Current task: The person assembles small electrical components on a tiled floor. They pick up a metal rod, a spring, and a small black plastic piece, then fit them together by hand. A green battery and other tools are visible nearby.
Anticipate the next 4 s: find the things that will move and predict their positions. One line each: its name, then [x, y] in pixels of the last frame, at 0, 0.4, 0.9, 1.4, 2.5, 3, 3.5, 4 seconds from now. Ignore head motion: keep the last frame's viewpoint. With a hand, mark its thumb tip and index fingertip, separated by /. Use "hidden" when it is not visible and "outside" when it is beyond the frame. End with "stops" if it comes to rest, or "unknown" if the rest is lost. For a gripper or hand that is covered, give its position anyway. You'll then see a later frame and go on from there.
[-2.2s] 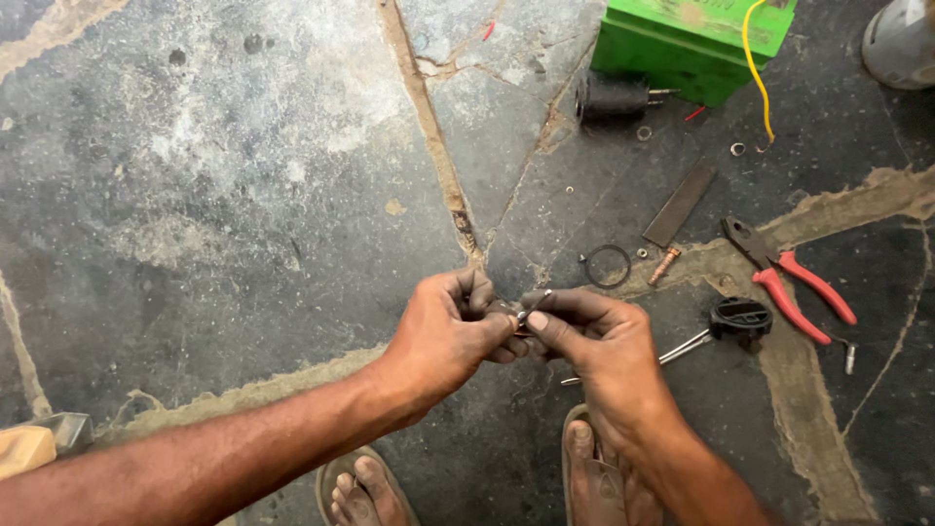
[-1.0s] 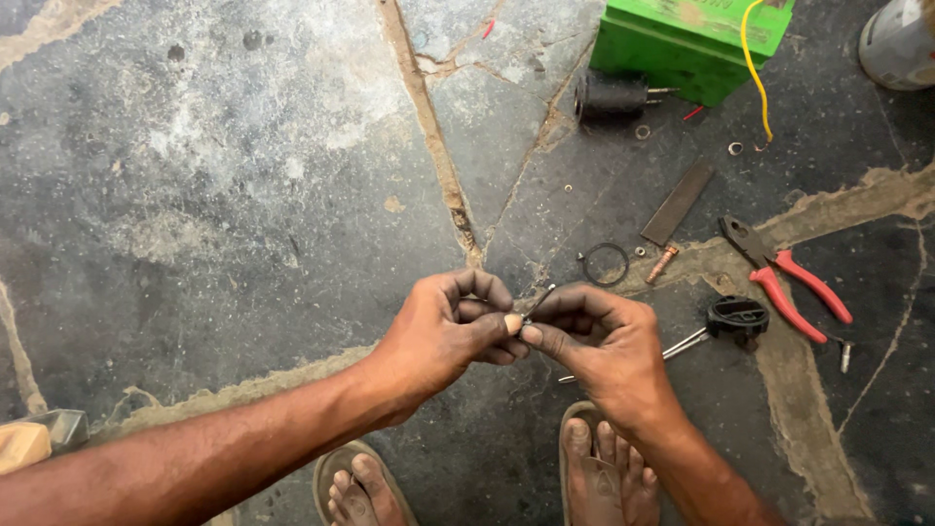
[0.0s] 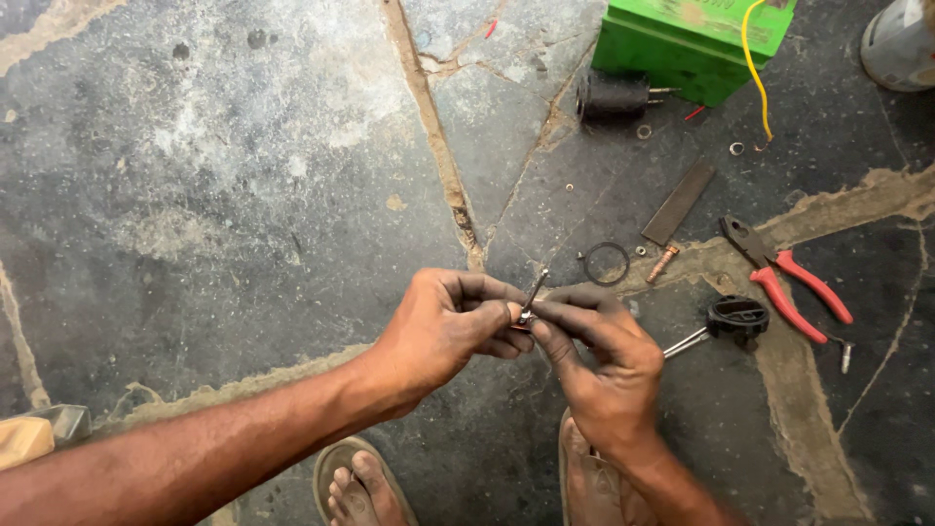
metal rod assembly with spring and copper plate: [529, 307] [533, 321] [531, 329] [530, 347] [522, 347] [523, 345] [527, 341] [541, 329]
left hand: [512, 306]/[530, 308] [519, 315]/[535, 318] [515, 326]/[539, 320] [511, 343]/[533, 345] [512, 348]/[532, 341] [512, 349]/[528, 340] [515, 342]/[532, 334] [528, 331]/[541, 308]
right hand: [537, 331]/[539, 307] [545, 324]/[541, 315] [546, 330]/[541, 330] [551, 344]/[550, 349] [542, 351]/[538, 351] [541, 347]/[534, 340] [542, 348]/[534, 336] [534, 356]/[550, 320]

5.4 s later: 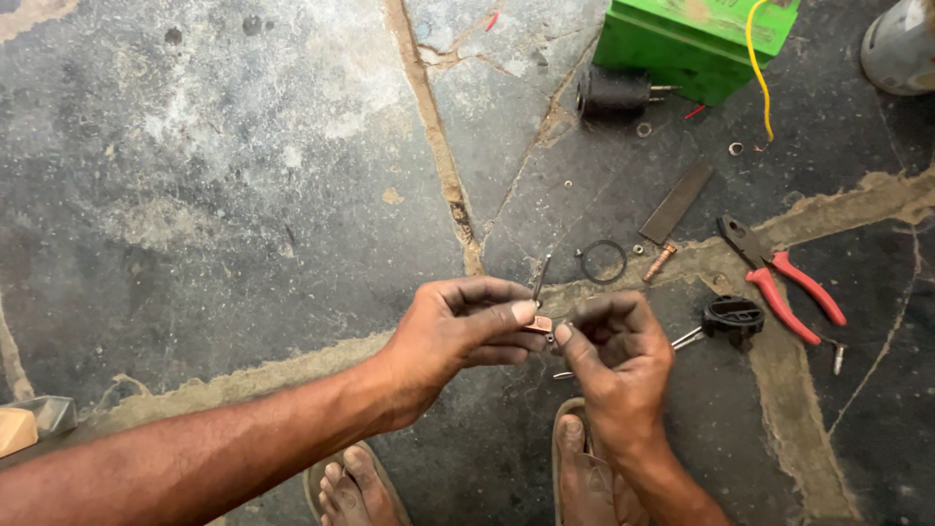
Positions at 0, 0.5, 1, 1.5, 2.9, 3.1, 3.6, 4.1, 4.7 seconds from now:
metal rod assembly with spring and copper plate: [536, 310] [521, 316] [524, 328] [523, 343] [508, 370] [508, 371] [500, 388] [512, 368] [539, 327]
left hand: [521, 306]/[532, 302] [505, 304]/[517, 301] [514, 331]/[519, 311] [508, 347]/[522, 317] [499, 364]/[515, 340] [500, 363]/[517, 339] [475, 367]/[499, 358] [485, 358]/[505, 349] [520, 353]/[532, 325]
right hand: [565, 327]/[579, 318] [561, 316]/[540, 315] [538, 334]/[525, 324] [531, 348]/[537, 313] [515, 366]/[531, 321] [517, 364]/[531, 321] [507, 378]/[526, 335] [518, 347]/[524, 332] [552, 321]/[551, 323]

